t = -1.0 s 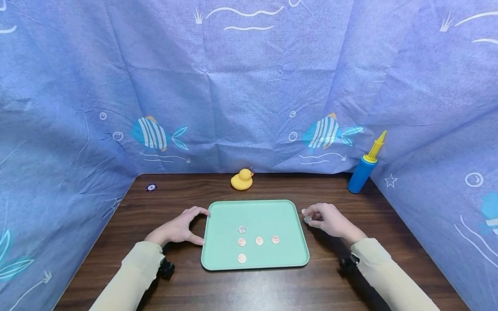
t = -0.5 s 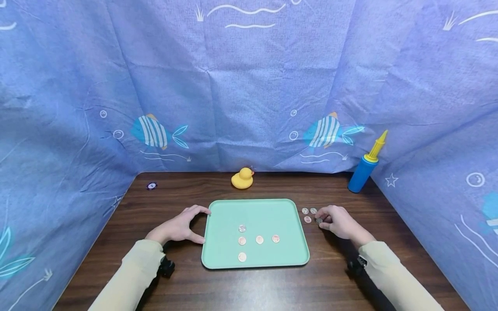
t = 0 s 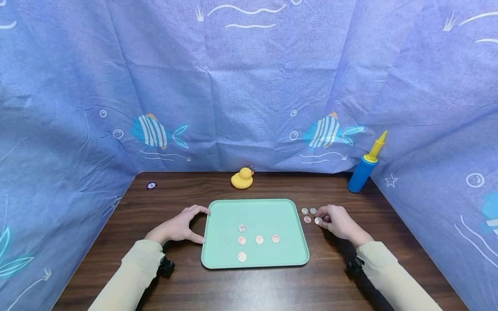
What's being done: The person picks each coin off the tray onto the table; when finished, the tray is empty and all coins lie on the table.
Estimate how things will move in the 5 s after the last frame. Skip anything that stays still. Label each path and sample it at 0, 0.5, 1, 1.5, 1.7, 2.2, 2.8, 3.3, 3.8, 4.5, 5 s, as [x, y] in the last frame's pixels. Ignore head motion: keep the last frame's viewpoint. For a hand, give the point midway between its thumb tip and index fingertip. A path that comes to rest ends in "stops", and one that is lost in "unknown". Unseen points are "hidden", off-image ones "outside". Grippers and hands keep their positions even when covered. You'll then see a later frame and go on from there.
right hand: [319, 222] [317, 222] [317, 221] [310, 216] [300, 216] [275, 218] [252, 225] [241, 229] stops

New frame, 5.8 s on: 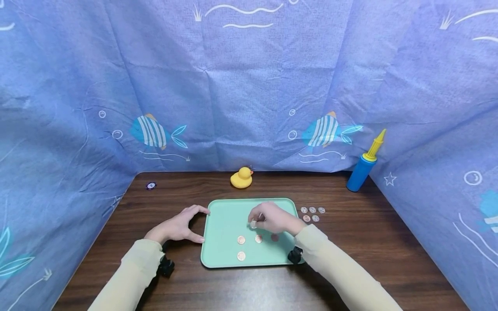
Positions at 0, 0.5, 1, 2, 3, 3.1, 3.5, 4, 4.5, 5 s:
silver coin: [253, 224] [281, 217] [310, 216] [326, 219] stops
right hand: [251, 226] [280, 218] [310, 217] [327, 221] [325, 220] [323, 217] [298, 220] [276, 236] [272, 240] [272, 241]

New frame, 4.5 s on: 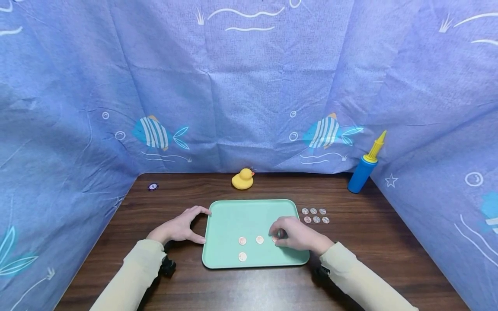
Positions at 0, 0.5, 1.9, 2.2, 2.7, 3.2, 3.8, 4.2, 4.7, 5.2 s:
copper coin: [275, 239] [275, 240] [279, 237] [293, 227] [311, 229] [312, 233] [311, 231] stops
right hand: [273, 241] [273, 241] [279, 239] [292, 231] [313, 233] [313, 235] [312, 235] [310, 232] [310, 231] [304, 223]

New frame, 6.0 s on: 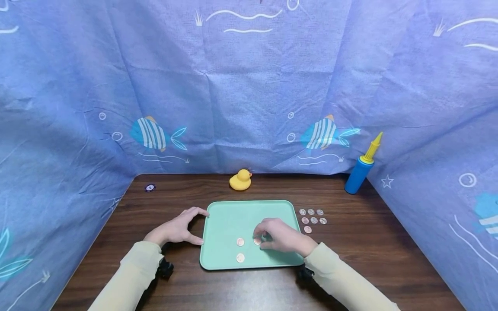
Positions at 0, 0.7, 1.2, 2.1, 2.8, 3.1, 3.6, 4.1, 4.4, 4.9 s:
copper coin: [258, 241] [256, 241] [257, 242] [256, 243] [258, 242] [268, 234] [297, 224] [313, 226] [316, 226] [318, 230]
right hand: [258, 244] [254, 244] [255, 245] [256, 244] [259, 245] [268, 238] [295, 227] [313, 228] [317, 229] [318, 231]

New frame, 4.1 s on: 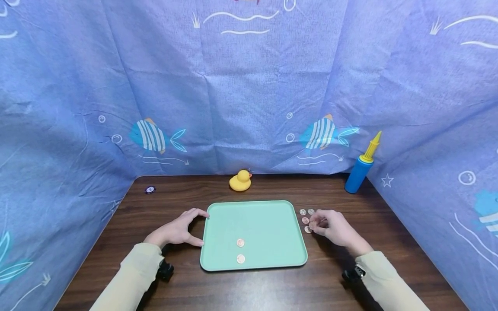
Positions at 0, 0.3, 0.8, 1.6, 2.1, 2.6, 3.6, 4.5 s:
right hand: [313, 228] [317, 229] [318, 231] [317, 232] [311, 226] [285, 228] [238, 247] [236, 247]

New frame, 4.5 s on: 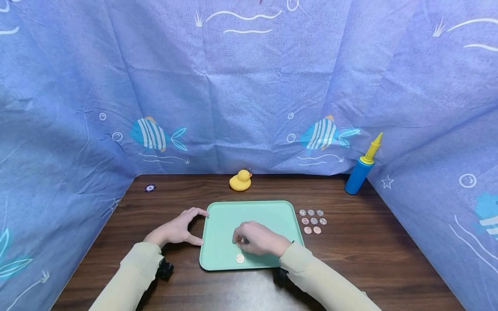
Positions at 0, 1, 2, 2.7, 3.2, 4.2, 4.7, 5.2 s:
copper coin: [239, 243] [240, 243] [262, 237] [296, 225] [319, 224] [327, 231] stops
right hand: [236, 246] [237, 246] [260, 241] [294, 228] [317, 228] [326, 233] stops

